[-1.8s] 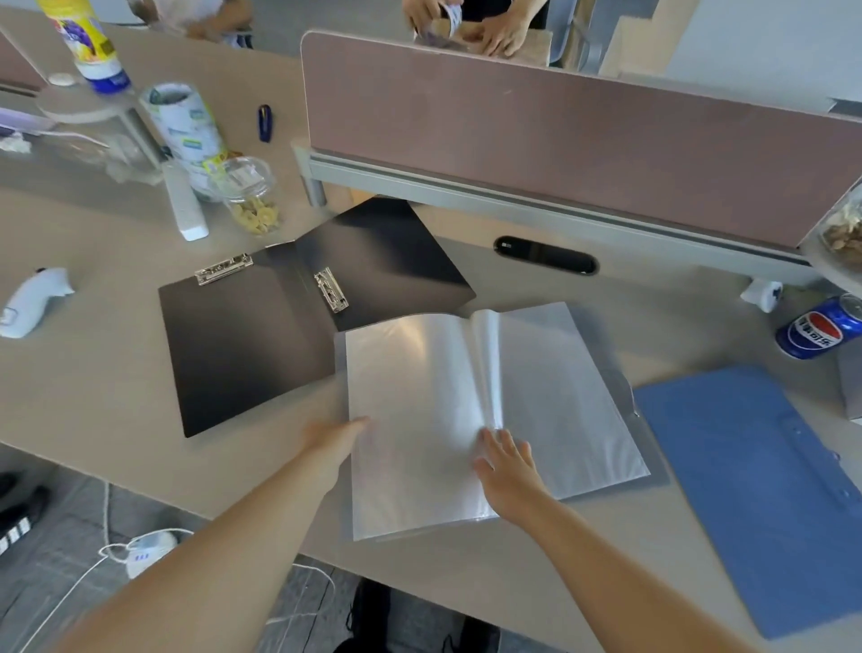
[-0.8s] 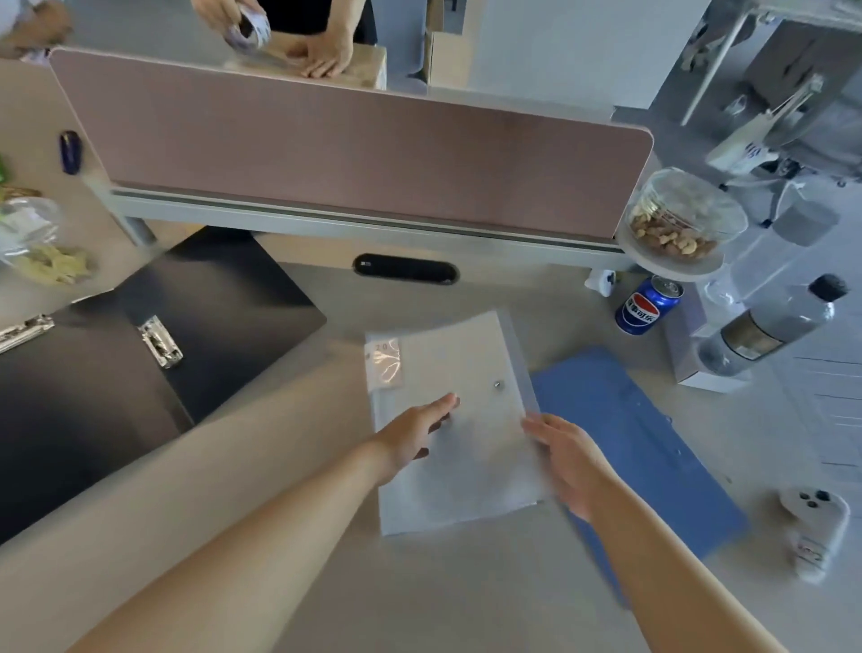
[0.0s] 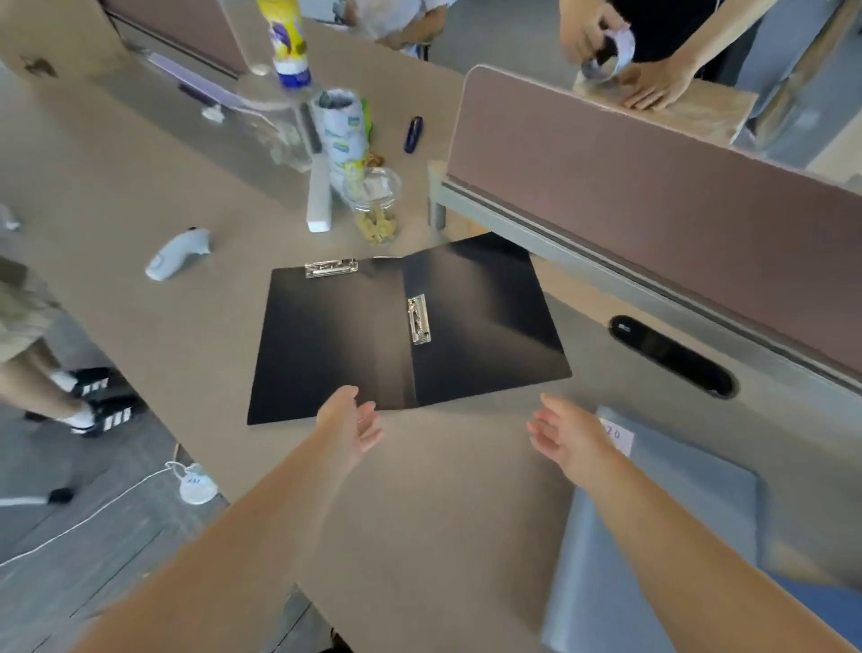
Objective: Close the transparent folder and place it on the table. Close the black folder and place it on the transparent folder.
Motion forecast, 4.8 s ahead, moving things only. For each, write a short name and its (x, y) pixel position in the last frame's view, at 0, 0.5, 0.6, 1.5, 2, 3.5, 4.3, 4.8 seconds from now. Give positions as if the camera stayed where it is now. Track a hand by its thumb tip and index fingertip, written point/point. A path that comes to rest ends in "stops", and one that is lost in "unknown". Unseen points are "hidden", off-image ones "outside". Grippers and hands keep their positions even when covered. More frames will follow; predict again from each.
transparent sleeve folder: (667, 552) (667, 552) (667, 552) (667, 552) (667, 552) (667, 552) (667, 552) outside
black clip folder: (408, 333) (401, 327) (404, 334) (321, 355) (338, 360) (698, 605) (664, 553) (696, 528)
left hand: (359, 394)/(362, 398) (320, 377)/(325, 375) (320, 369)/(325, 374) (230, 356)/(227, 350) (309, 373)/(295, 356) (639, 559)/(582, 507) (625, 516)/(571, 485) (667, 489)/(636, 479)
right hand: (538, 399)/(537, 403) (494, 370)/(490, 387) (494, 371)/(495, 392) (287, 434)/(316, 402) (362, 406)/(372, 406) outside (781, 646)/outside (811, 605)/(800, 604)

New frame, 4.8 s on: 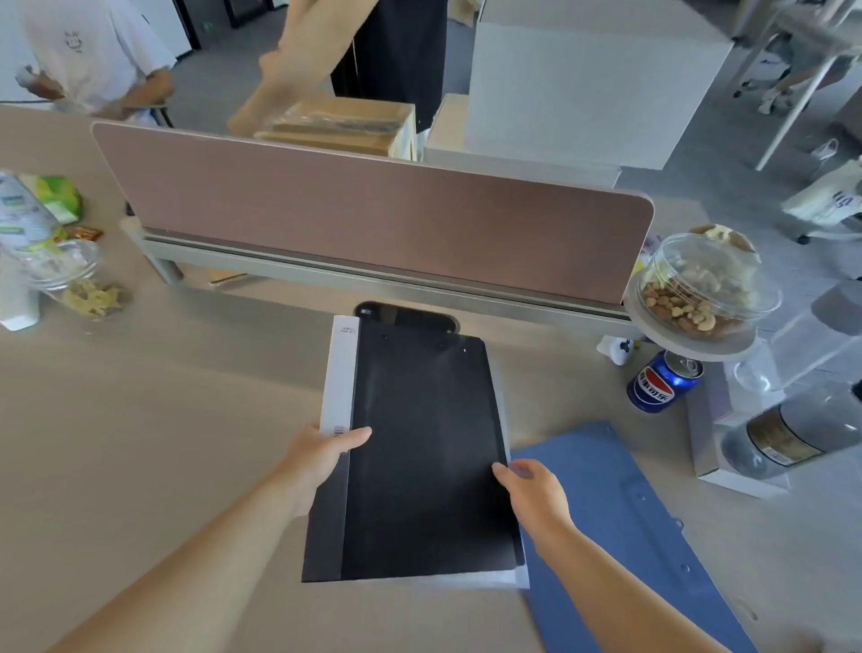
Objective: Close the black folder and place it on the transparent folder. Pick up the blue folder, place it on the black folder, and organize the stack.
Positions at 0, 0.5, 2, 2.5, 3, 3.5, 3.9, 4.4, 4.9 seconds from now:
transparent sleeve folder: (492, 572) outside outside outside outside (480, 447) (237, 409) (259, 467) hidden
black clip folder: (420, 447) (537, 518) (329, 534) (285, 593) (226, 573) (373, 337) (344, 411) (347, 458) (467, 536)
blue clipboard folder: (622, 539) (669, 629) (425, 523) (380, 509) (359, 483) (376, 445) (335, 505) (344, 515) (354, 490)
left hand: (371, 427)/(356, 432) (482, 479)/(462, 478) (332, 485)/(342, 509) (325, 486)/(308, 504) (293, 457)/(289, 467) (264, 471)/(262, 440) (237, 511)/(260, 434) (226, 566)/(266, 481) (290, 396)/(291, 394)
right hand: (497, 462)/(504, 465) (728, 606)/(729, 616) (363, 600)/(370, 555) (295, 603)/(318, 578) (452, 492)/(487, 495) (439, 479)/(441, 450) (384, 531)/(410, 470) (385, 557)/(414, 487) (447, 461)/(437, 456)

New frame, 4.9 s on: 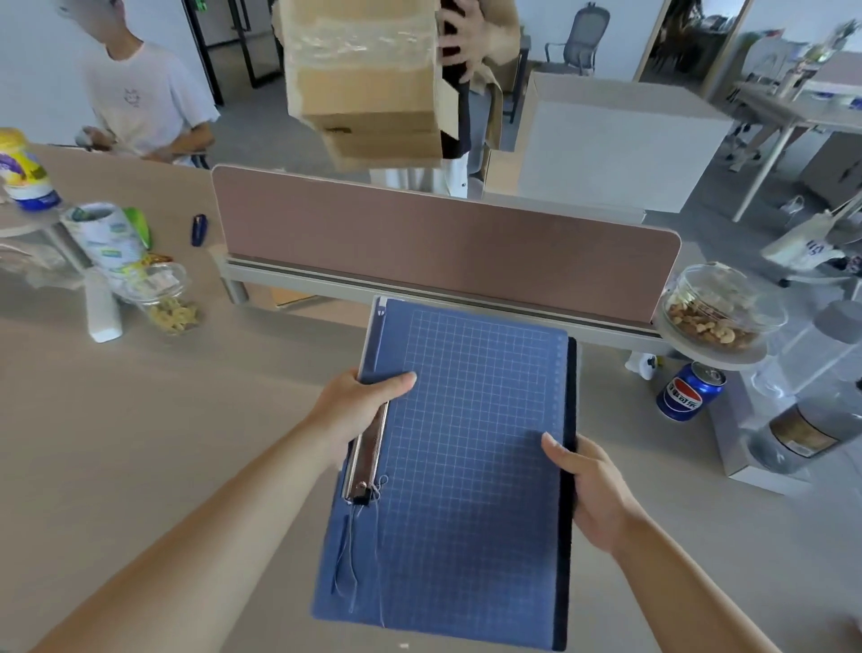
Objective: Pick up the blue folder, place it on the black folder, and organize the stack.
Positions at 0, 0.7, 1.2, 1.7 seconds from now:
black clip folder: (567, 491) (411, 424) (312, 363) (296, 349)
blue clipboard folder: (455, 464) (328, 419) (247, 408) (238, 382)
left hand: (418, 377)/(409, 379) (269, 396)/(271, 403) (192, 375)/(205, 391) (189, 348)/(186, 361)
right hand: (538, 435)/(524, 435) (391, 373)/(379, 382) (299, 375)/(307, 388) (282, 359)/(320, 360)

